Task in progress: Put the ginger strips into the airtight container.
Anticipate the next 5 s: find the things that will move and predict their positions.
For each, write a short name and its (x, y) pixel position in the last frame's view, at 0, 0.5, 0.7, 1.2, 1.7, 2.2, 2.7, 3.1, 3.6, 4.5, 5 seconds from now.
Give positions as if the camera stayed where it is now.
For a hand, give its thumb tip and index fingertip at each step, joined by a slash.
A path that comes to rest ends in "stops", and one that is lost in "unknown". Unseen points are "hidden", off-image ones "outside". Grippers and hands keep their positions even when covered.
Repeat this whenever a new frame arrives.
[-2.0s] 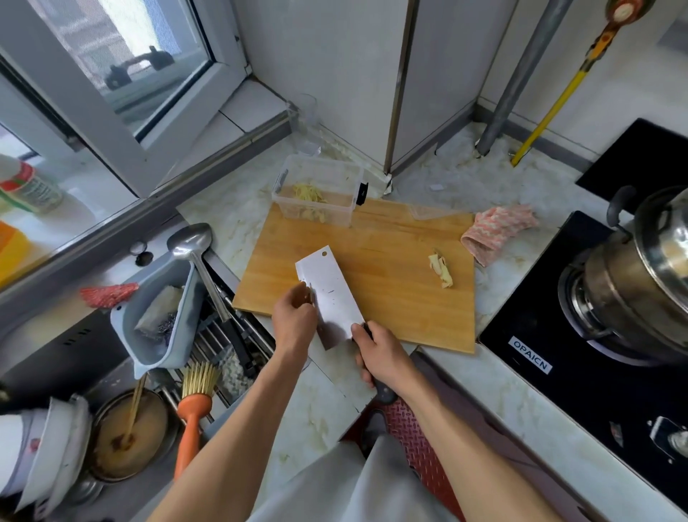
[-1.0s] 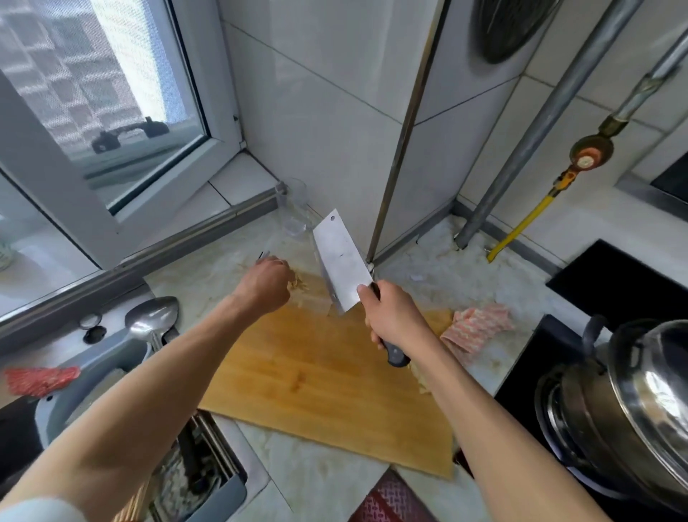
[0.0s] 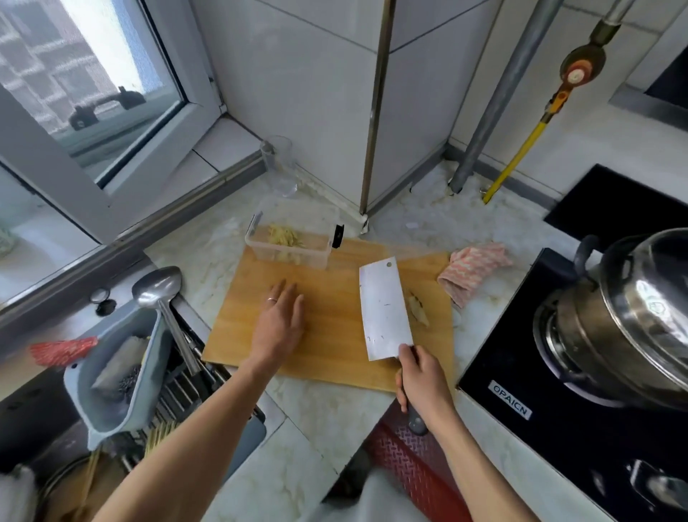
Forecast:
steel cleaver with black handle: (390, 325) (315, 337) (291, 336) (300, 288) (329, 214) (329, 217) (334, 219) (340, 229) (337, 235) (355, 299) (349, 312)
clear plastic container with black latches: (292, 234) (292, 234) (292, 234) (292, 234) (292, 234) (292, 234) (292, 234) (292, 234) (290, 249) (267, 278) (267, 282)
thin yellow ginger strips: (283, 236) (283, 236) (283, 236) (283, 236) (283, 236) (283, 236) (283, 236) (283, 236) (290, 258) (280, 294) (257, 301)
left hand: (303, 297)/(295, 282) (279, 293)/(275, 290) (269, 291)/(268, 291) (245, 242)/(255, 235) (303, 210)/(305, 202) (268, 227)/(295, 208) (288, 225)/(294, 210) (287, 250)/(292, 245) (274, 259)/(288, 246) (293, 290)/(290, 274) (315, 315)/(318, 301)
right hand: (400, 346)/(395, 363) (322, 353)/(327, 374) (295, 353)/(299, 373) (312, 305)/(320, 326) (340, 219)/(344, 241) (341, 219)/(345, 238) (346, 222)/(351, 240) (354, 235)/(357, 253) (350, 240)/(354, 258) (363, 314)/(366, 330) (372, 324)/(384, 339)

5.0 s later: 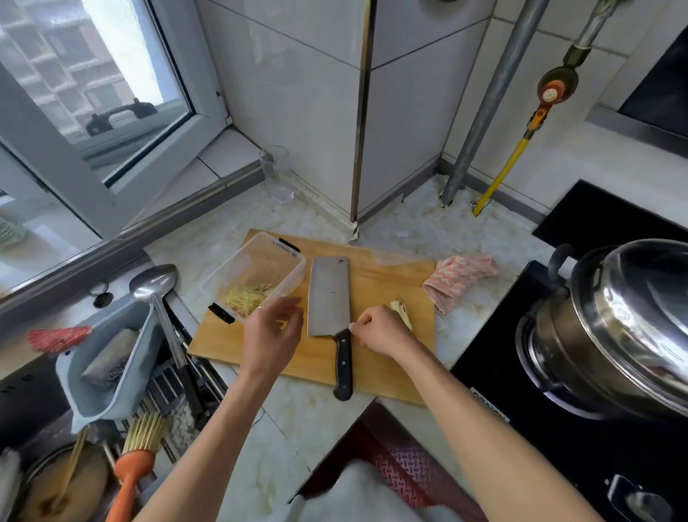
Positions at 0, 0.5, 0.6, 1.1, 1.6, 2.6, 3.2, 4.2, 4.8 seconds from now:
clear plastic container with black latches: (254, 279) (254, 279) (254, 279) (254, 279) (254, 279) (254, 279) (262, 285) (247, 291) (250, 292)
clear plastic lid: (404, 242) (404, 242) (404, 242) (396, 234) (312, 249) (250, 274) (257, 275) (243, 282) (246, 283)
left hand: (295, 310)/(299, 297) (333, 302)/(337, 295) (335, 292)/(339, 286) (325, 282)/(332, 278) (284, 278)/(259, 259) (225, 297)/(200, 282) (237, 301)/(236, 260) (222, 311)/(210, 321) (219, 309)/(204, 311)
right hand: (353, 324)/(364, 339) (399, 267)/(396, 260) (401, 262)/(390, 248) (401, 242)/(394, 241) (350, 247)/(356, 239) (289, 263)/(294, 256) (290, 269)/(292, 271) (282, 277)/(272, 271) (278, 279)/(267, 264)

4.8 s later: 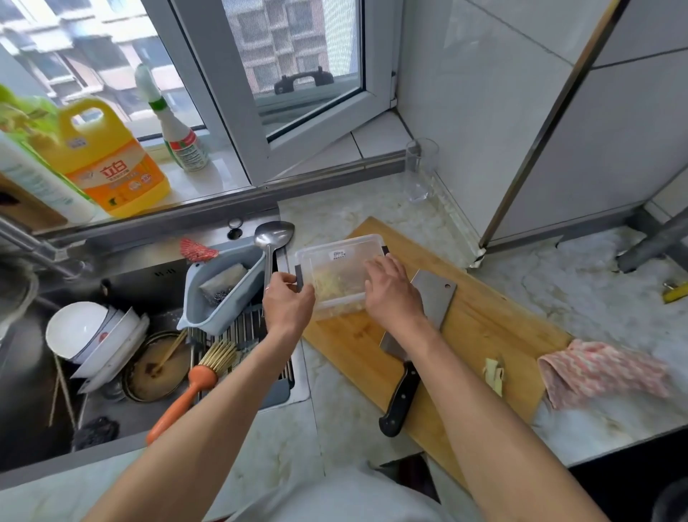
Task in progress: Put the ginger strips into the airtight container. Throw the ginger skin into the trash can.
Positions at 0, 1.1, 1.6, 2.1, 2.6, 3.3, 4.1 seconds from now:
steel cleaver with black handle: (427, 314) (427, 314) (427, 314) (427, 314) (415, 339) (582, 433) (539, 439)
clear plastic container with black latches: (342, 280) (543, 295) (584, 262) stops
clear plastic lid: (342, 269) (549, 281) (590, 254) stops
thin yellow ginger strips: (329, 284) (519, 313) (571, 278) hidden hidden hidden hidden
left hand: (308, 284)/(296, 280) (525, 282)/(515, 280) (564, 275)/(560, 278) (433, 284)/(443, 285) (353, 336)/(363, 336) (447, 363)/(450, 359) (475, 348)/(485, 343)
right hand: (372, 279)/(368, 259) (620, 360)/(614, 360) (626, 358)/(623, 362) (514, 352)/(511, 359) (401, 373)/(426, 369) (566, 462)/(577, 481) (540, 472)/(539, 498)

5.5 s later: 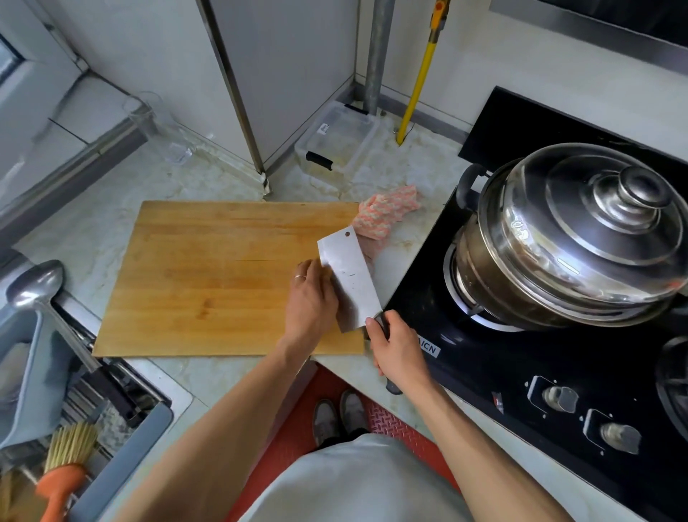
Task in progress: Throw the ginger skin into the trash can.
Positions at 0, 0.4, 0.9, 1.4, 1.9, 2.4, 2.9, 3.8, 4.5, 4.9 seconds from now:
steel cleaver with black handle: (356, 293) (343, 296) (349, 296) (366, 287) (349, 292) (341, 302) (346, 324) (423, 497) outside outside
pale ginger skin scraps: (331, 284) (326, 284) (324, 284) (339, 279) hidden hidden hidden (400, 425) outside outside
left hand: (323, 277)/(322, 265) (306, 284)/(312, 269) (289, 297)/(297, 278) (293, 301)/(288, 284) (314, 262)/(285, 259) (303, 260)/(299, 259) (334, 270)/(346, 263) (375, 417)/(401, 404) outside outside
right hand: (367, 319)/(373, 332) (359, 320)/(361, 333) (362, 315)/(365, 334) (379, 305)/(382, 321) (359, 319)/(367, 334) (357, 325)/(363, 341) (365, 341)/(368, 360) (438, 518)/outside outside outside

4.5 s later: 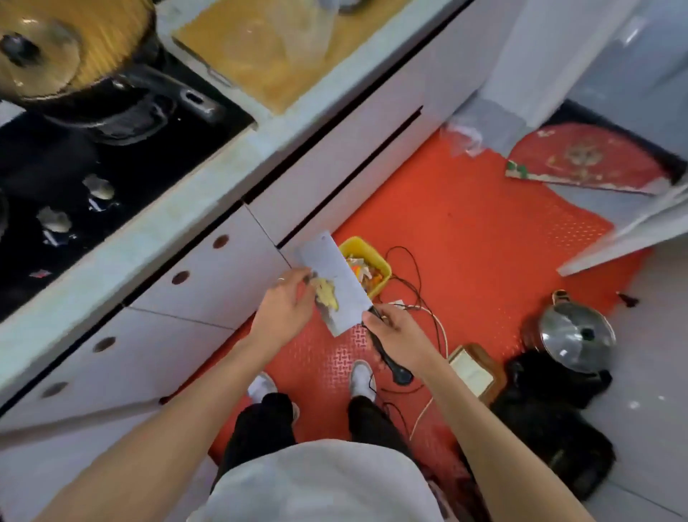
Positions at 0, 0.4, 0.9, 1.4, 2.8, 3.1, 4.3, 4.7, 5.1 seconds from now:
steel cleaver with black handle: (343, 296) (382, 282) (381, 271) (382, 274) (383, 277) (382, 274) (376, 265) (284, 285) (41, 347)
pale ginger skin scraps: (325, 293) (369, 277) (375, 265) (368, 271) hidden hidden hidden hidden hidden
left hand: (312, 283)/(312, 274) (371, 285)/(368, 267) (375, 274)/(377, 268) (354, 275)/(370, 267) (349, 289)/(367, 271) (338, 298)/(352, 282) (327, 273)/(330, 277) (200, 316)/(207, 313) outside
right hand: (364, 315)/(375, 332) (394, 300)/(397, 313) (387, 281)/(388, 290) (387, 280)/(387, 289) (389, 285)/(389, 296) (386, 281)/(386, 290) (388, 282)/(397, 295) (306, 295)/(321, 293) (96, 340)/(119, 331)

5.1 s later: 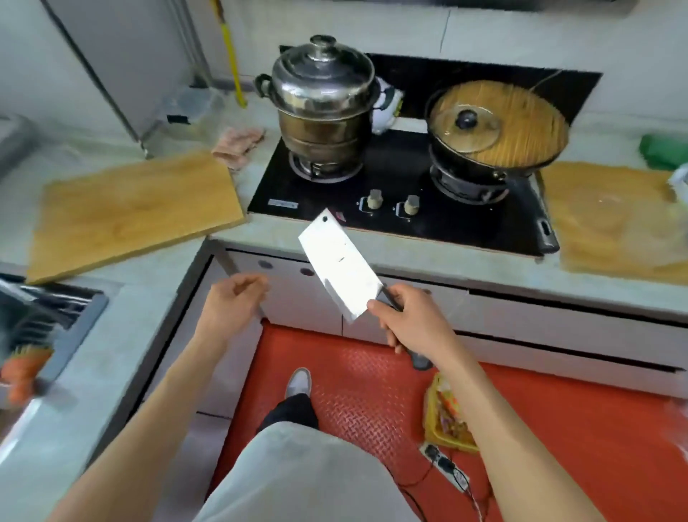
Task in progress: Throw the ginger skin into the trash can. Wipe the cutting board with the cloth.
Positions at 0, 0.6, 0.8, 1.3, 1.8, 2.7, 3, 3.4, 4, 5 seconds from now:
steel cleaver with black handle: (349, 278) (260, 188) (269, 184) (275, 187) (263, 175) stops
pink and white cloth: (237, 145) (237, 145) (237, 145) (237, 145) (237, 145) (206, 185) (189, 209) (180, 205) (202, 152) (125, 224)
left hand: (261, 277)/(265, 278) (174, 206)/(182, 207) (182, 193)/(189, 192) (206, 156)/(216, 156) (170, 167)/(181, 164) (149, 185)/(156, 186) (145, 195)/(134, 187) (141, 197)/(133, 187) (99, 218)/(71, 219) (83, 223)/(69, 223)
right hand: (364, 298)/(373, 305) (273, 199)/(279, 212) (278, 194)/(283, 206) (282, 194)/(295, 205) (228, 141)/(240, 143) (200, 196)/(191, 184) (200, 218)/(173, 204) (192, 208)/(167, 201) (186, 176)/(177, 157) (138, 223)/(106, 221)

